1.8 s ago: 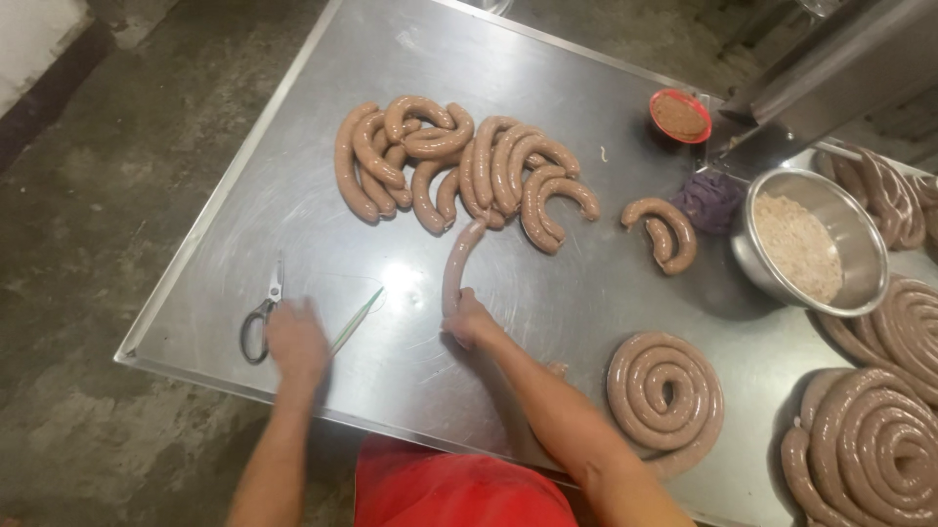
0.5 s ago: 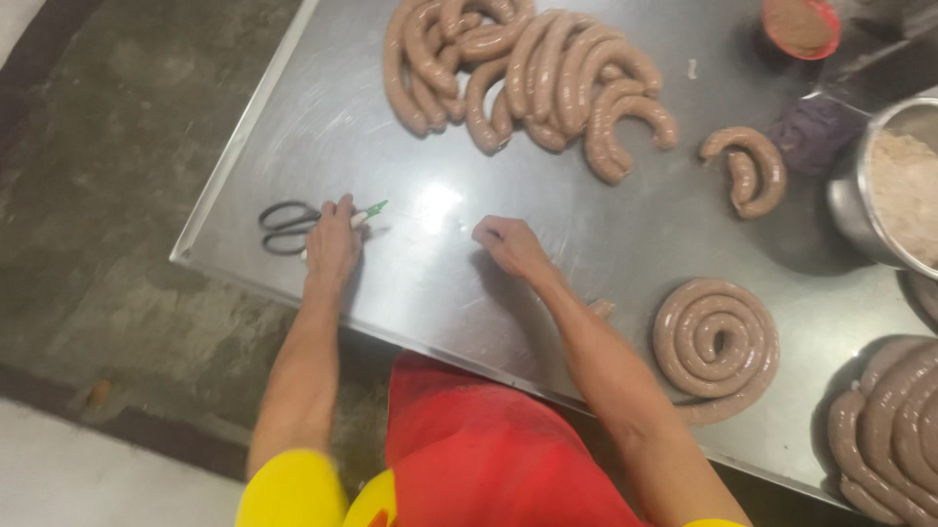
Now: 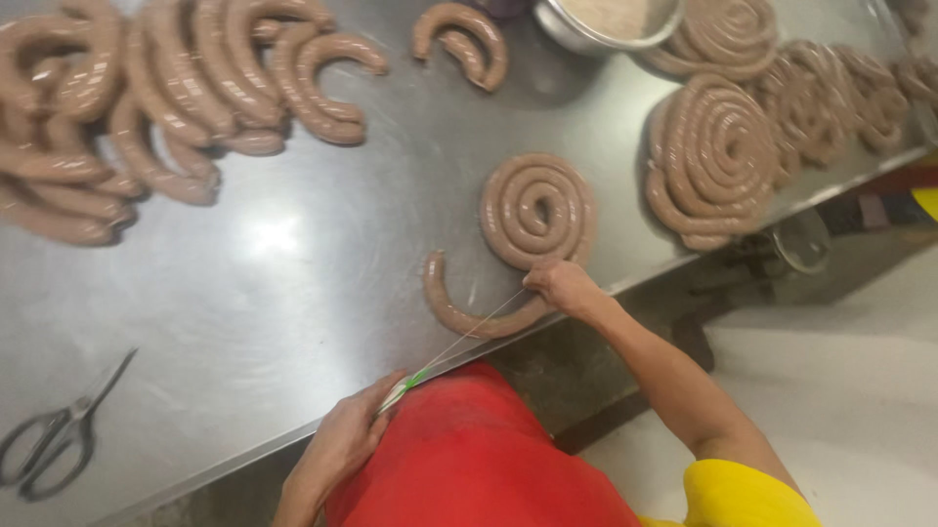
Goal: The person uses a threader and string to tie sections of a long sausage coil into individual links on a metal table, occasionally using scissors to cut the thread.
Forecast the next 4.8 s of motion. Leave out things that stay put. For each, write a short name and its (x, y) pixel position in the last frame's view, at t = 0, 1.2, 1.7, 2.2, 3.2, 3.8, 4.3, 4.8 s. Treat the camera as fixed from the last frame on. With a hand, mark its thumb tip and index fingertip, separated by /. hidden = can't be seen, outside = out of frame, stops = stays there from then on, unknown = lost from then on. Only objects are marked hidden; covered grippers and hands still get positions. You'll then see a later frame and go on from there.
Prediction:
green and white threader with string: (396, 394) (376, 439) (339, 469) (297, 489) outside (387, 281) outside (395, 265)
long coiled sausage: (536, 220) (485, 231) (487, 228) (473, 225) (471, 241) (467, 246) (470, 244) (476, 262)
left hand: (391, 406)/(398, 370) (383, 450)/(381, 419) (348, 482)/(352, 458) (313, 494)/(316, 476) outside (370, 309)/(374, 293) (55, 502)/(92, 502) (379, 287)/(381, 260)
right hand: (533, 286)/(525, 281) (373, 295)/(388, 271) (377, 281)/(394, 274) (396, 274)/(398, 282) (394, 292)/(394, 292) (389, 290)/(380, 282) (386, 290)/(380, 294) (393, 286)/(386, 284)

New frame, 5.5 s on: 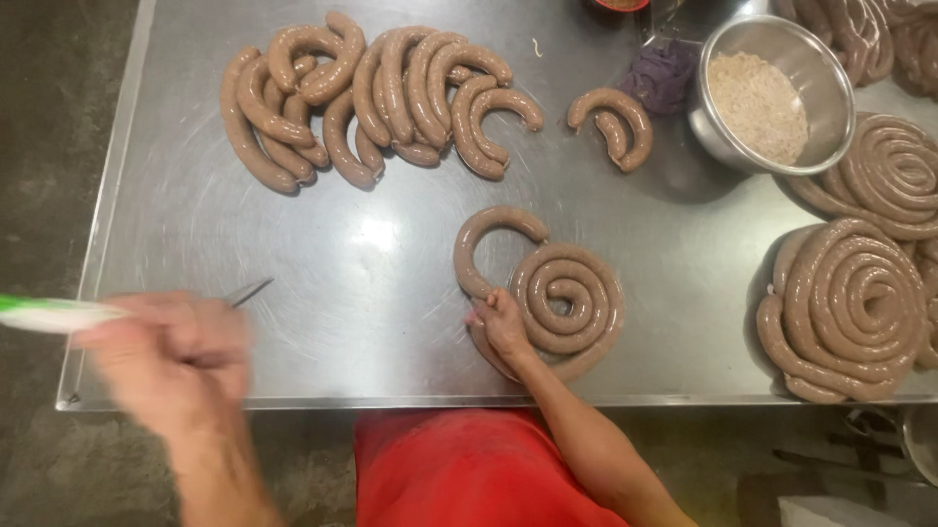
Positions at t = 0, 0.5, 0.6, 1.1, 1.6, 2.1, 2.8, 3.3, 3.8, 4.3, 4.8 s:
green and white threader with string: (70, 315) (486, 303) (488, 245) (250, 283) (478, 293) (334, 303) (503, 348) (380, 273) (499, 322) (353, 282) (106, 325)
left hand: (113, 322)/(171, 359) (490, 319)/(481, 310) (493, 265)/(472, 259) (271, 301)/(288, 309) (464, 299)/(467, 284) (338, 321)/(341, 336) (506, 354)/(504, 339) (392, 309)/(390, 316) (494, 337)/(505, 302) (326, 264)/(350, 270) (131, 290)/(165, 311)
right hand: (476, 301)/(487, 305) (499, 282)/(457, 293) (505, 285)/(466, 292) (488, 291)/(482, 301) (473, 306)/(464, 297) (484, 292)/(478, 299) (478, 313)/(468, 315) (479, 308)/(477, 312) (482, 328)/(479, 313) (472, 307)/(469, 315) (445, 337)/(453, 330)

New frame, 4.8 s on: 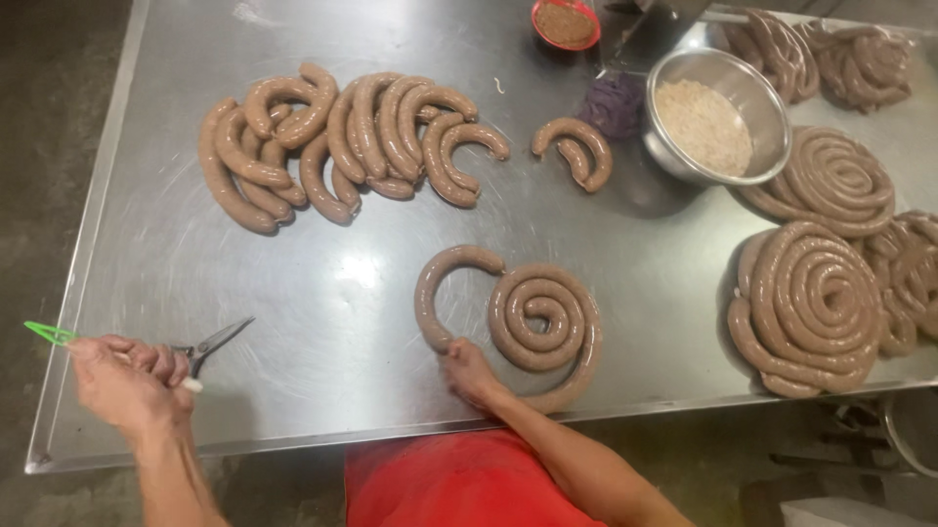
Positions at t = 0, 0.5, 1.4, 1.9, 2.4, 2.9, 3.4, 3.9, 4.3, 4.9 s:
green and white threader with string: (110, 356) (418, 300) (362, 117) (395, 269) (324, 342) (342, 470) (307, 494) (301, 518) (393, 338) outside
long coiled sausage: (539, 318) (603, 316) (620, 303) (580, 302) (571, 290) (573, 297) (573, 288) (564, 300) stops
left hand: (134, 321)/(167, 340) (423, 307)/(417, 312) (371, 143)/(354, 115) (406, 270)/(402, 260) (326, 335)/(336, 332) (350, 479)/(346, 473) (314, 496)/(320, 486) (302, 519)/(332, 523) (379, 360)/(374, 347) outside
right hand: (440, 360)/(447, 353) (566, 270)/(572, 259) (526, 370)/(534, 363) (426, 327)/(431, 282) (457, 292)/(455, 292) (420, 352)/(441, 332) (441, 336)/(447, 346) (449, 339)/(440, 347) (436, 341)/(430, 337) (433, 332)/(438, 338)

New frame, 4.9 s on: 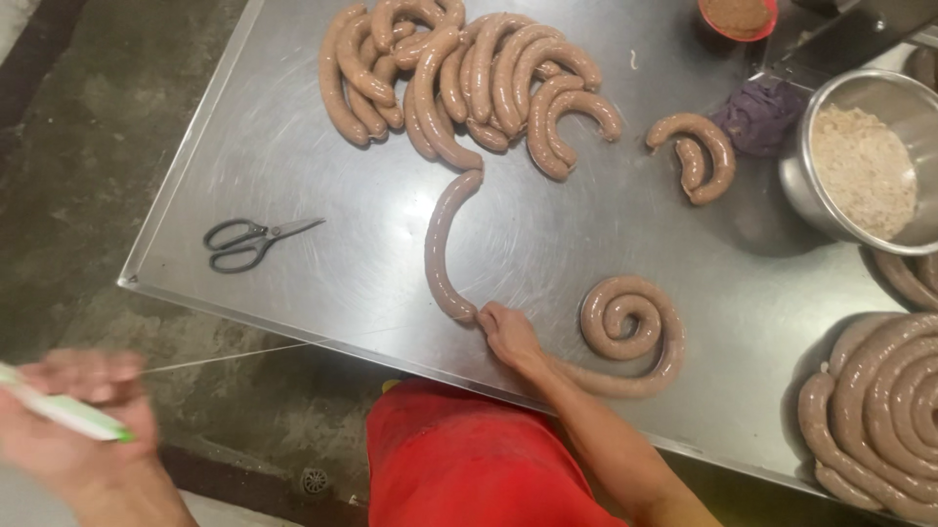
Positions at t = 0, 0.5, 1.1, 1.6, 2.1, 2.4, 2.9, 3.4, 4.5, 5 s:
green and white threader with string: (62, 408) (361, 391) (223, 274) (396, 322) (61, 309) (359, 400) (526, 274) (292, 297) (446, 352) (460, 342)
long coiled sausage: (626, 324) (619, 315) (622, 321) (607, 310) (619, 316) (618, 311) (617, 314) (621, 317) (636, 327) (625, 323)
left hand: (40, 388)/(97, 385) (367, 405)/(364, 402) (282, 306)/(312, 312) (389, 348)/(389, 341) (202, 294)/(209, 307) (362, 413)/(362, 421) (517, 303)/(524, 279) (366, 326)/(379, 337) (437, 343)/(434, 341) (448, 355)/(448, 344)
right hand: (484, 312)/(487, 318) (479, 310)/(475, 311) (480, 313)/(477, 319) (480, 309)/(479, 305) (491, 300)/(491, 305) (488, 298)/(484, 305) (486, 308)/(478, 306) (494, 304)/(501, 303) (503, 317)/(510, 323) (518, 340)/(520, 317)

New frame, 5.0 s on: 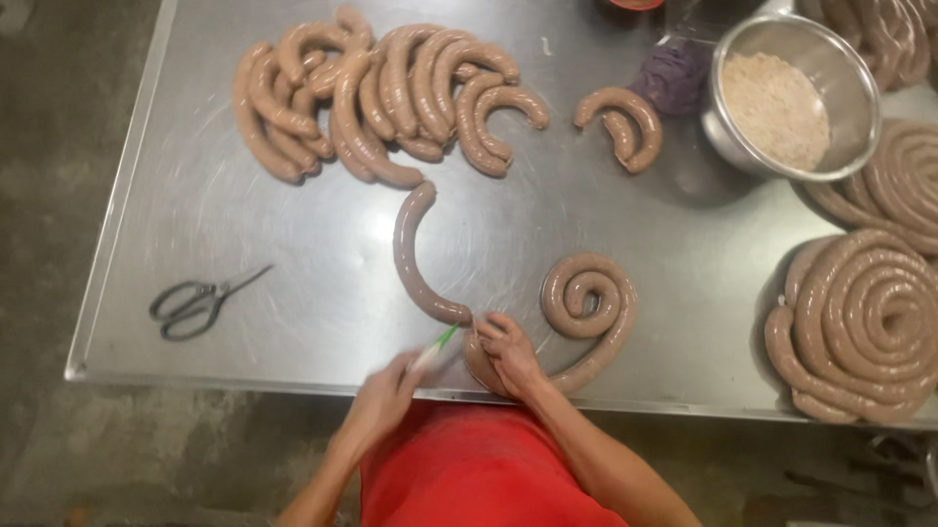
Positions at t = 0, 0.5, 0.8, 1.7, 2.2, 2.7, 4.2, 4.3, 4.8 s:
black-handled scissors: (207, 300) (207, 300) (207, 300) (400, 369) (446, 367) (237, 302) (203, 273) stops
green and white threader with string: (429, 353) (464, 384) (202, 302) (335, 286) (335, 286) (335, 286) (344, 281) stops
pair of tied sausage links: hidden hidden hidden (424, 187) (422, 194) (425, 192) (355, 97) (354, 46) (336, 24)
left hand: (421, 367)/(420, 357) (478, 391)/(477, 384) (306, 296)/(319, 306) (397, 383)/(407, 351) (435, 390)/(452, 358) (251, 325)/(228, 306) (359, 283)/(339, 264) (358, 283)/(336, 265) (364, 274)/(338, 260)
right hand: (488, 339)/(486, 316) (471, 315)/(464, 324) (466, 304)/(471, 306) (481, 329)/(472, 327) (481, 336)/(464, 325) (445, 207)/(464, 206) (396, 9)/(385, 26) outside (373, 71)/(367, 71)

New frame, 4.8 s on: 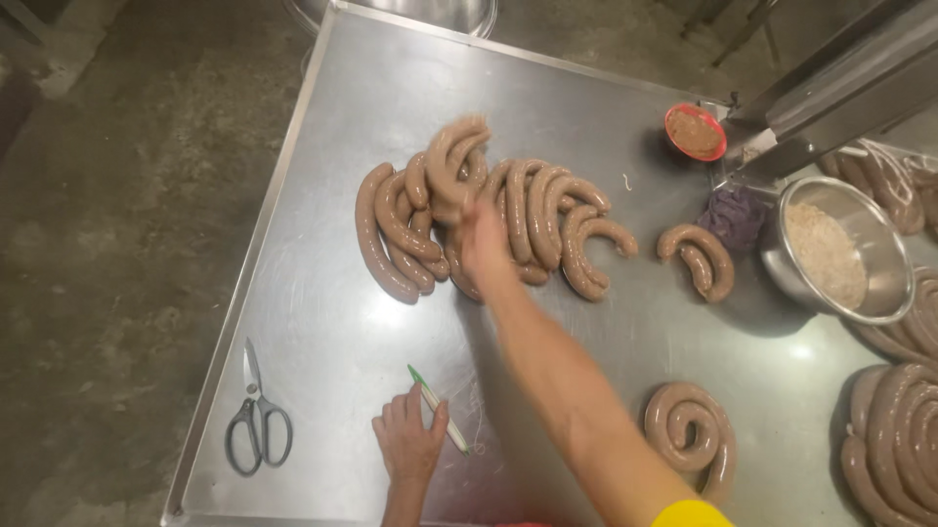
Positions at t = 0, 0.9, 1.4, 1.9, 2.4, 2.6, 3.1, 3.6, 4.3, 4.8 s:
green and white threader with string: (438, 410) (664, 496) (750, 434) (566, 408) (603, 448) (574, 439) (626, 473) (691, 424) outside (592, 408)
long coiled sausage: (686, 432) (787, 511) (758, 455) (693, 431) (672, 448) (658, 452) (660, 510) (709, 507) outside outside
pair of tied sausage links: (453, 158) (481, 180) stops
left hand: (445, 400)/(417, 381) (648, 490)/(642, 485) (725, 431)/(723, 418) (536, 378)/(548, 368) (586, 427)/(582, 414) (564, 440)/(566, 434) (609, 479)/(601, 466) (674, 429)/(671, 410) outside (583, 432)/(566, 409)
right hand: (471, 196)/(465, 195) (812, 452)/(832, 464) (737, 500)/(751, 452) (666, 401)/(661, 401) (617, 429)/(630, 414) (600, 421)/(609, 422) (616, 437)/(608, 437) (644, 444)/(633, 428) (617, 449)/(618, 457) (640, 444)/(640, 433)

